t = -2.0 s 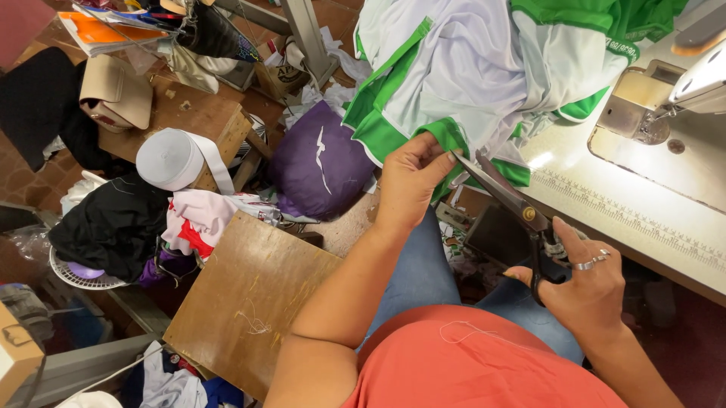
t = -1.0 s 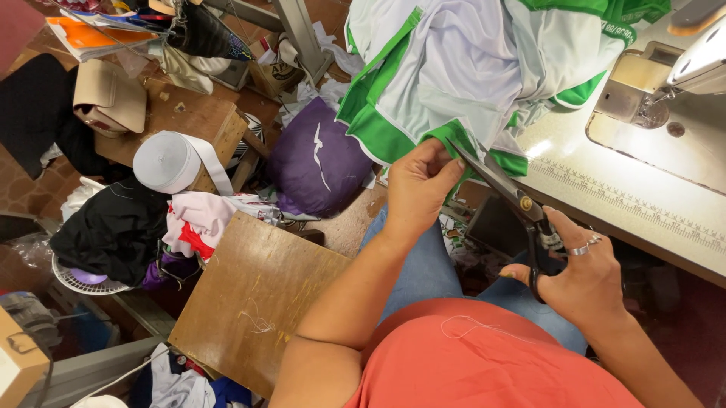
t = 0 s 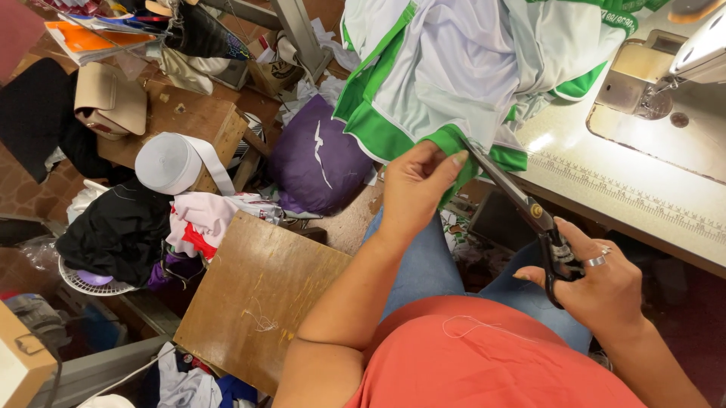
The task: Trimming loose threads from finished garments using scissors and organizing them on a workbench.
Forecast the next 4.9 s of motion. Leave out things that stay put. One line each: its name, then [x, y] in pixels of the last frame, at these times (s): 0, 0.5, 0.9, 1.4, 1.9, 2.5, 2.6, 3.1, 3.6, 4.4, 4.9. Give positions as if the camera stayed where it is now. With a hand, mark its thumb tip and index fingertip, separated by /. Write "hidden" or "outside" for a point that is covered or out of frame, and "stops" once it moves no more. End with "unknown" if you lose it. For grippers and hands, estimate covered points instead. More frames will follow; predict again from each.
large black-handled tailor scissors: [535, 211] [537, 205] [534, 200] [541, 211] [536, 205] [545, 205] [549, 214] [543, 212] [546, 209] [553, 222] [549, 212]
white and green jersey: [474, 68] [474, 67] [473, 67] [475, 65] [476, 67] [470, 70] [471, 72] [472, 79] [476, 79] [471, 82] [469, 83]
left hand: [463, 157]/[425, 178] [464, 163]/[437, 182] [470, 169]/[437, 176] [458, 154]/[444, 165] [468, 163]/[455, 171] [487, 166]/[458, 171] [481, 160]/[447, 173] [479, 162]/[460, 173] [488, 168]/[464, 179] [469, 156]/[448, 174] [476, 164]/[460, 176]
right hand: [520, 269]/[560, 223] [517, 263]/[565, 214] [517, 259]/[565, 208] [522, 269]/[570, 220] [515, 265]/[567, 212] [521, 264]/[574, 216] [524, 271]/[575, 224] [520, 271]/[573, 220] [523, 271]/[574, 218] [534, 279]/[581, 232] [528, 269]/[577, 220]

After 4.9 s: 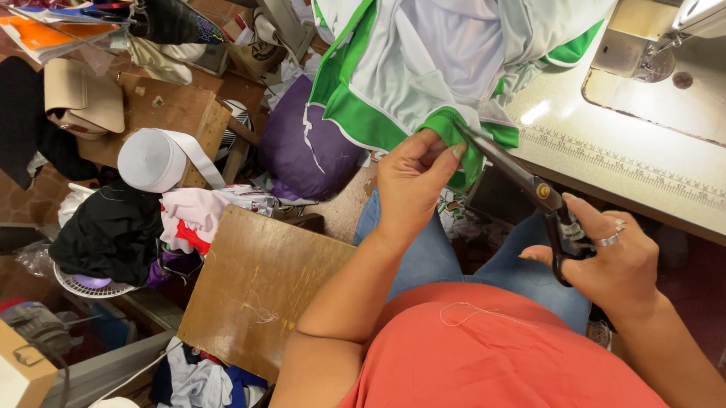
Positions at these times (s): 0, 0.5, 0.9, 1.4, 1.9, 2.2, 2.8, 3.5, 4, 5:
large black-handled tailor scissors: [542, 192] [541, 187] [545, 203] [540, 192] [537, 190] [536, 194] [543, 200] [542, 205] [541, 194] [551, 210]
left hand: [460, 149]/[443, 162] [466, 153]/[431, 166] [455, 145]/[452, 140] [469, 154]/[446, 159] [476, 168]/[449, 129] [486, 176]/[474, 122] [487, 173]/[473, 140] [469, 159]/[439, 176] [483, 163]/[449, 169] [458, 139]/[449, 148]
right hand: [522, 251]/[572, 199] [520, 250]/[567, 197] [525, 266]/[576, 210] [521, 257]/[569, 202] [517, 256]/[564, 202] [516, 257]/[558, 206] [523, 263]/[564, 216] [521, 266]/[573, 213] [520, 259]/[572, 204] [531, 271]/[582, 222]

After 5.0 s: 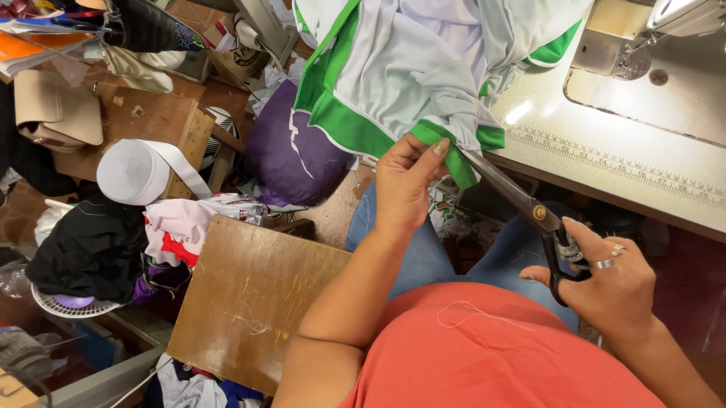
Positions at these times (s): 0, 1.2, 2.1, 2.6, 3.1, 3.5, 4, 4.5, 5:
large black-handled tailor scissors: [539, 212] [563, 192] [554, 192] [568, 195] [534, 194] [540, 190] stops
left hand: [445, 145]/[437, 155] [455, 149]/[451, 153] [463, 158]/[458, 168] [427, 130]/[424, 130] [441, 135]/[429, 140] [450, 141]/[434, 149] [449, 138]/[438, 140] [455, 143]/[448, 140] [459, 145]/[444, 155]
right hand: [522, 273]/[570, 223] [536, 249]/[580, 201] [544, 243]/[594, 196] [546, 257]/[598, 204] [523, 253]/[570, 202] [526, 249]/[575, 199] [527, 249]/[574, 200] [522, 243]/[572, 193] [523, 250]/[569, 195]

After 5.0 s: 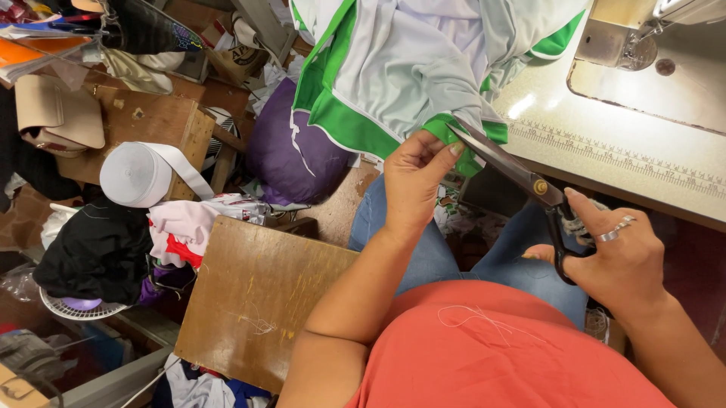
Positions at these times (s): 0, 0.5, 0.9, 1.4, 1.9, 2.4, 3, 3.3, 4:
large black-handled tailor scissors: [540, 187] [572, 185] [546, 196] [550, 192] [544, 196] [544, 193] [602, 181] [583, 184] [631, 160]
white and green jersey: [424, 61] [427, 62] [427, 64] [429, 64] [432, 65] [433, 66] [435, 66] [434, 65] [449, 33]
left hand: [460, 147]/[445, 157] [470, 155]/[466, 136] [456, 140]/[454, 139] [461, 152]/[455, 154] [468, 155]/[448, 172] [472, 157]/[444, 175] [382, 111]/[414, 104] [408, 122]/[419, 98] [443, 116]/[386, 34]
right hand: [527, 251]/[574, 194] [552, 252]/[604, 200] [537, 257]/[585, 206] [537, 254]/[587, 199] [531, 259]/[578, 205] [536, 257]/[577, 204] [574, 252]/[631, 198] [564, 255]/[613, 202] [619, 228]/[671, 178]

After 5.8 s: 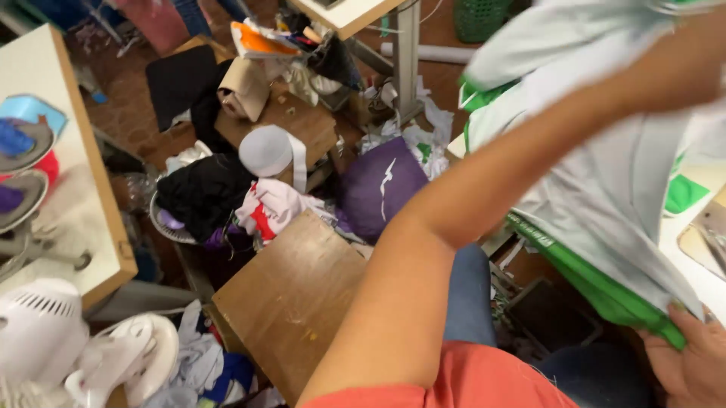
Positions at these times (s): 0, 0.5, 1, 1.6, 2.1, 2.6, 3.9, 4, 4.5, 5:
large black-handled tailor scissors: [715, 244] [715, 244] [715, 244] [715, 244] outside outside [584, 251] [587, 252] [600, 254] [628, 197]
white and green jersey: [607, 170] [568, 177] [565, 170] [575, 169] [556, 170] [547, 171] [552, 173] [552, 172] [556, 172] [557, 170]
left hand: [705, 72]/outside [552, 241]/[565, 268] [525, 203]/[525, 180] [497, 133]/[489, 143] [483, 183]/[473, 182] [452, 186]/[473, 187] [507, 242]/[503, 228] [508, 243]/[504, 229] [519, 247]/[514, 230] [577, 271]/[576, 256]

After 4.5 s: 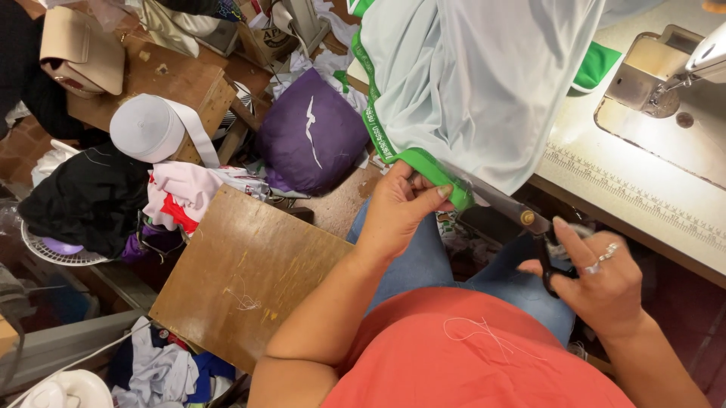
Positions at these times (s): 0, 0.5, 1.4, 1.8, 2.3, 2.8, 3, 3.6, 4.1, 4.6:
large black-handled tailor scissors: [528, 218] [549, 155] [725, 188] [628, 116] outside [580, 190] [601, 193] [539, 208] [551, 229] [557, 209]
white and green jersey: [471, 91] [471, 87] [505, 98] [508, 75] [541, 76] [518, 85] [521, 89] [486, 103] [488, 88] [493, 83]
left hand: [447, 191]/[439, 171] [511, 204]/[508, 185] [466, 91]/[462, 105] [580, 169]/[559, 180] [427, 32]/[416, 46] [451, 71]/outside outside [439, 154]/[439, 148] [479, 166]/[473, 172] [481, 158]/[474, 160]
right hand: [524, 262]/[563, 223] [534, 202]/[580, 162] [655, 242]/[699, 223] [580, 184]/[639, 143] [700, 228]/[715, 194] [570, 253]/[585, 214] [598, 268]/[609, 227] [539, 270]/[550, 230] [538, 287]/[573, 243] [547, 265]/[588, 219]

